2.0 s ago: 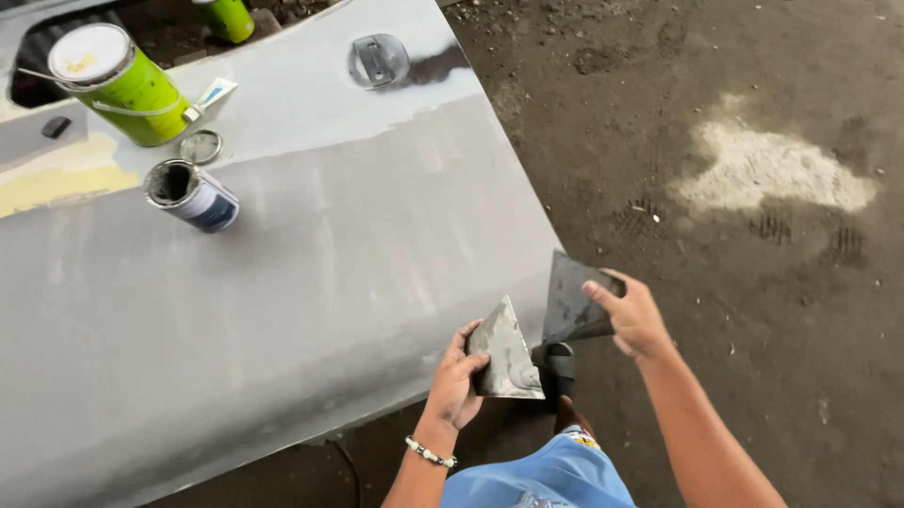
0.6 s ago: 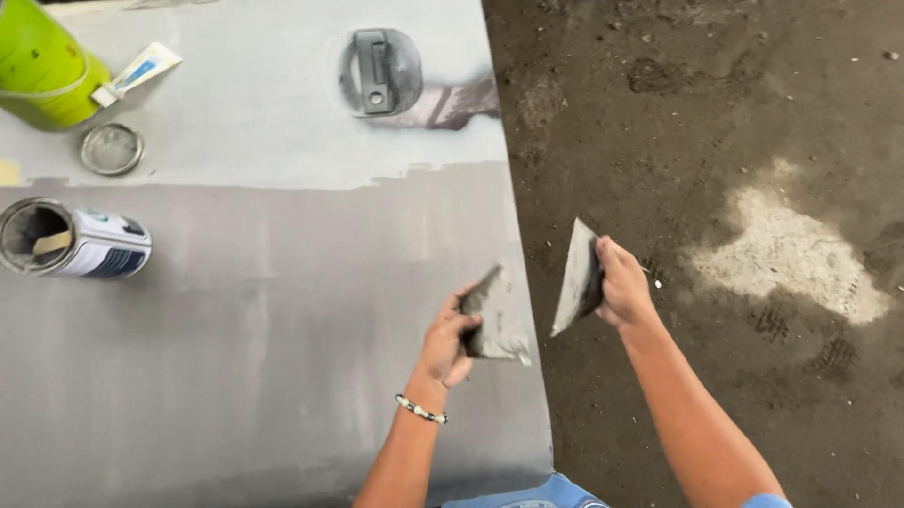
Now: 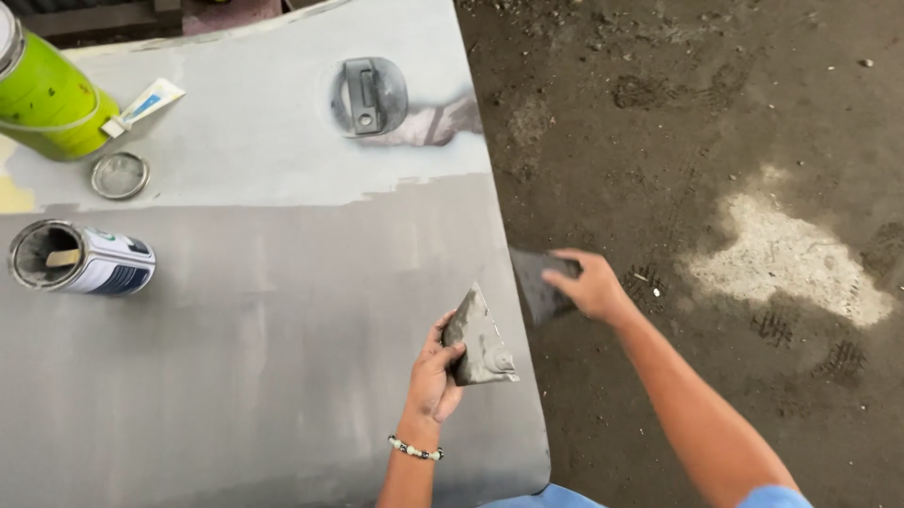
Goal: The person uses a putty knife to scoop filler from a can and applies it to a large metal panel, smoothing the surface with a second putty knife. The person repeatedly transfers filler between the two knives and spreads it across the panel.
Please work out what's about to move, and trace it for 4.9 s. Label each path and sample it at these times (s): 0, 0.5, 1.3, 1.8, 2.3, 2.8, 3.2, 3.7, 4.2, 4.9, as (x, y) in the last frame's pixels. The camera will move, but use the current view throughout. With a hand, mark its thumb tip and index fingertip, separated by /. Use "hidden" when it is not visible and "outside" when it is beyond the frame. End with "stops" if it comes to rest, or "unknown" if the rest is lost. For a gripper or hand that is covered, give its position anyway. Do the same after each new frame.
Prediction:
filler-smeared metal putty knife: (479, 343) (459, 350) (433, 327) (447, 340) (433, 384) outside outside (457, 433) (482, 348) (481, 434)
dark metal putty knife: (540, 284) (450, 169) (471, 218) (511, 267) (494, 343) (489, 497) (485, 448) (442, 372) (469, 296) (471, 370)
left hand: (463, 348)/(460, 312) (442, 352)/(424, 312) (418, 331)/(399, 294) (431, 349)/(411, 311) (420, 393)/(398, 357) outside/(383, 493) outside/(472, 505) (444, 456)/(444, 431) (461, 361)/(465, 345) (462, 451)/(464, 422)
right hand: (545, 277)/(546, 260) (477, 178)/(453, 166) (498, 233)/(472, 222) (513, 283)/(488, 268) (519, 337)/(490, 325) (510, 481)/(488, 473) (496, 440)/(479, 439) (506, 415)/(485, 392) (491, 279)/(486, 233) (486, 244)/(502, 217)

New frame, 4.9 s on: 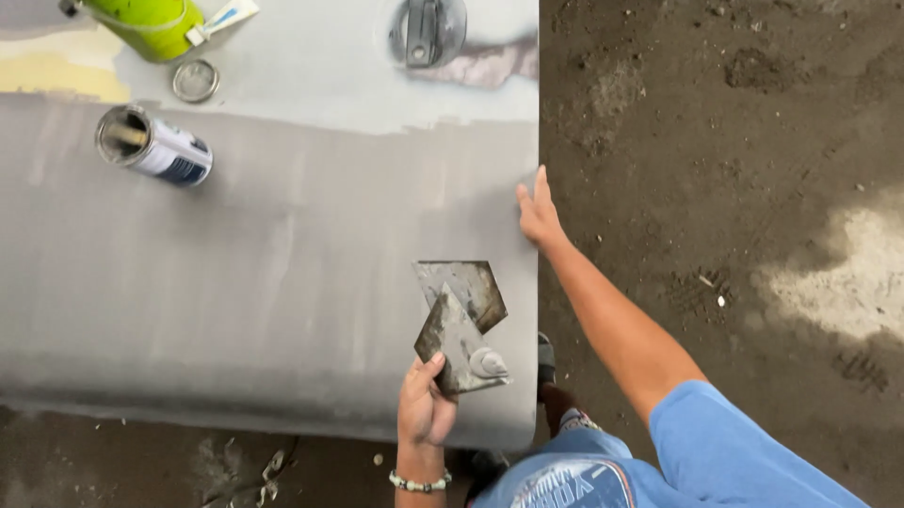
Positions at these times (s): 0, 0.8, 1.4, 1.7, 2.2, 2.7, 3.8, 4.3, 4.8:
filler-smeared metal putty knife: (459, 347) outside outside outside outside outside (58, 396) (12, 420) outside
dark metal putty knife: (465, 288) (472, 454) outside outside outside outside (140, 438) (69, 469) (51, 461)
left hand: (436, 355)/(447, 334) outside outside outside outside outside (12, 412)/(56, 390) outside/(23, 425) outside
right hand: (520, 188)/(545, 167) (549, 446)/(541, 436) outside outside outside outside (144, 418)/(157, 402) (74, 462)/(96, 437) (45, 458)/(65, 421)

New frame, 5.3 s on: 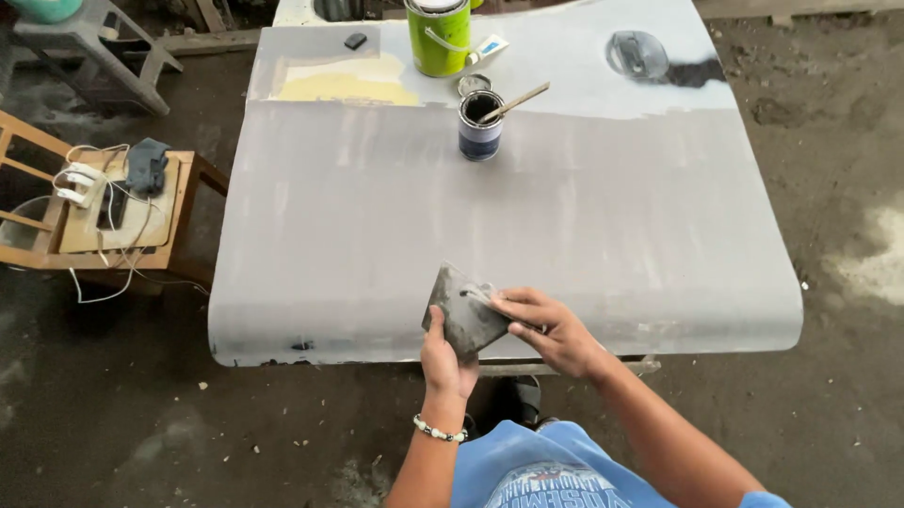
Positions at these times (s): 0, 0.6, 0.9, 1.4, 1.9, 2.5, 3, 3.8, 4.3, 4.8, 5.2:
filler-smeared metal putty knife: (459, 308) (471, 305) (474, 310) (464, 296) (474, 179) (440, 149) (432, 152) (444, 215) (429, 209) (435, 266) (420, 270)
dark metal putty knife: (484, 312) (531, 312) (513, 316) (530, 332) (500, 220) (493, 102) (488, 107) (479, 200) (505, 200) (468, 194) (460, 257)
left hand: (432, 307)/(457, 293) (435, 296)/(457, 288) (442, 309)/(464, 305) (438, 304)/(459, 291) (469, 193)/(469, 176) (431, 152)/(442, 158) (422, 157)/(432, 163) (419, 214)/(433, 210) (405, 204)/(413, 206) (420, 261)/(422, 264) (403, 267)/(407, 269)
right hand: (511, 326)/(493, 301) (551, 323)/(542, 301) (517, 327)/(513, 305) (549, 308)/(537, 309) (507, 206)/(498, 203) (495, 90)/(492, 89) (489, 94)/(489, 94) (488, 199)/(482, 197) (513, 184)/(510, 190) (482, 195)/(470, 194) (477, 253)/(462, 252)

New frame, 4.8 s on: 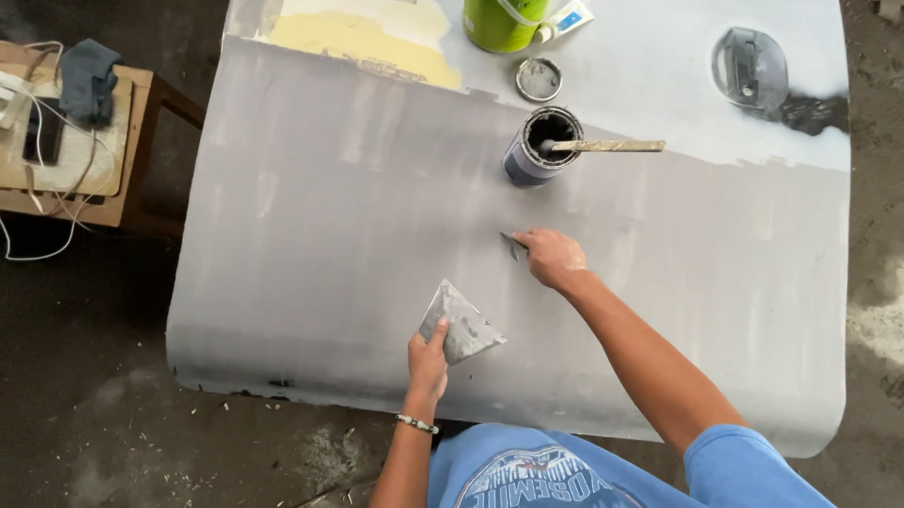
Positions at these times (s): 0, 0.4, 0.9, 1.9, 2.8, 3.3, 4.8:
filler-smeared metal putty knife: (459, 325) (441, 332) (420, 378) (420, 474) (359, 408) (331, 375) (313, 393)
dark metal putty knife: (513, 241) (492, 322) (488, 286) (463, 443) (361, 319) (360, 307) (363, 319)
left hand: (442, 320)/(443, 315) (423, 329)/(425, 324) (400, 376)/(401, 365) (400, 479)/(406, 464) (344, 409)/(353, 412) (317, 382)/(326, 370) (295, 403)/(306, 388)
right hand: (532, 249)/(515, 239) (513, 325)/(494, 314) (509, 295)/(492, 283) (469, 455)/(458, 434) (375, 322)/(368, 311) (379, 326)/(367, 309) (384, 331)/(369, 319)

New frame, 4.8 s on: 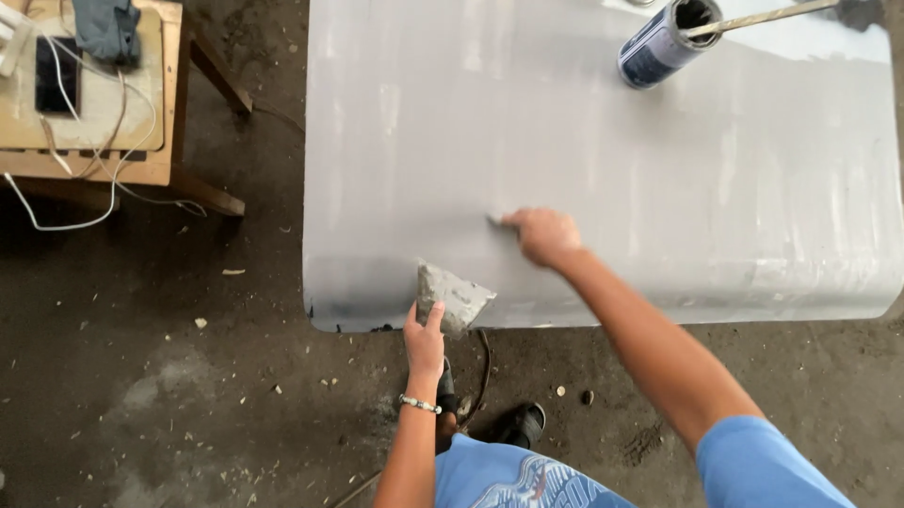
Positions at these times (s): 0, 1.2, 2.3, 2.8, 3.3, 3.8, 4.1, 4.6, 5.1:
filler-smeared metal putty knife: (451, 298) (441, 321) (436, 332) (440, 335) (440, 339) (438, 340) (442, 338) (502, 326) (600, 300)
dark metal putty knife: (497, 220) (527, 287) (525, 291) (512, 319) (512, 315) (521, 303) (521, 311) (589, 328) (742, 309)
left hand: (440, 304)/(436, 298) (429, 329)/(430, 320) (422, 344)/(421, 333) (427, 343)/(427, 332) (425, 345)/(426, 334) (424, 347)/(425, 334) (428, 345)/(429, 334) (488, 323)/(488, 309) (596, 289)/(590, 274)
right hand: (524, 227)/(500, 222) (531, 309)/(512, 283) (526, 313)/(502, 289) (519, 337)/(497, 311) (519, 332)/(498, 306) (527, 324)/(509, 295) (522, 337)/(504, 307) (597, 336)/(586, 317) (759, 319)/(749, 301)

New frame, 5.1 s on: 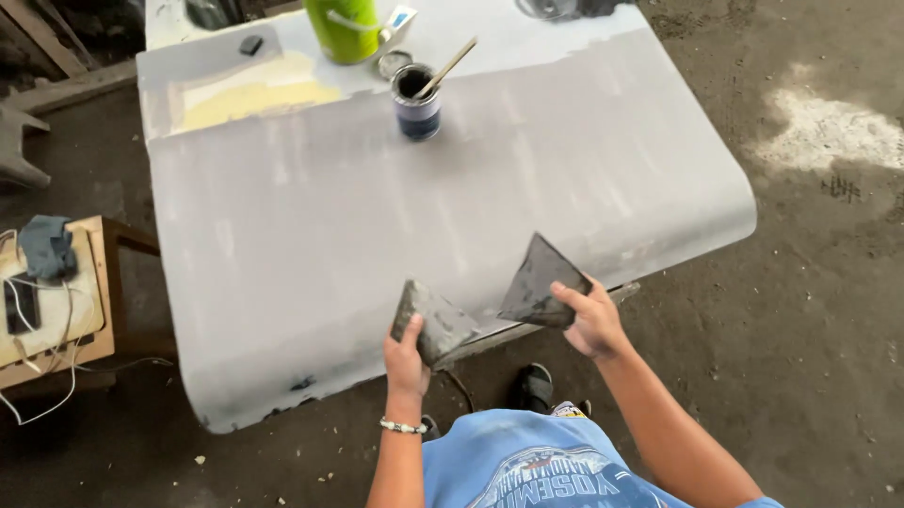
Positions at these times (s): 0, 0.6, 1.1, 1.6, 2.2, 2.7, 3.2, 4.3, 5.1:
filler-smeared metal putty knife: (432, 322) (557, 243) (562, 220) (555, 220) (417, 101) (404, 111) (390, 126) (410, 116) (489, 126)
dark metal putty knife: (542, 285) (598, 315) (644, 230) (580, 150) (505, 120) (451, 98) (446, 109) (429, 114) (502, 134)
left hand: (418, 314)/(420, 302) (543, 239)/(543, 233) (535, 226)/(547, 217) (526, 200)/(536, 202) (393, 98)/(409, 104) (393, 114)/(403, 129) (375, 130)/(391, 140) (418, 134)/(419, 124) (499, 153)/(499, 139)
right hand: (555, 288)/(547, 275) (614, 305)/(601, 298) (657, 233)/(646, 216) (597, 107)/(573, 135) (478, 134)/(469, 116) (452, 83)/(452, 82) (441, 87)/(460, 86) (431, 119)/(418, 100) (505, 147)/(499, 121)

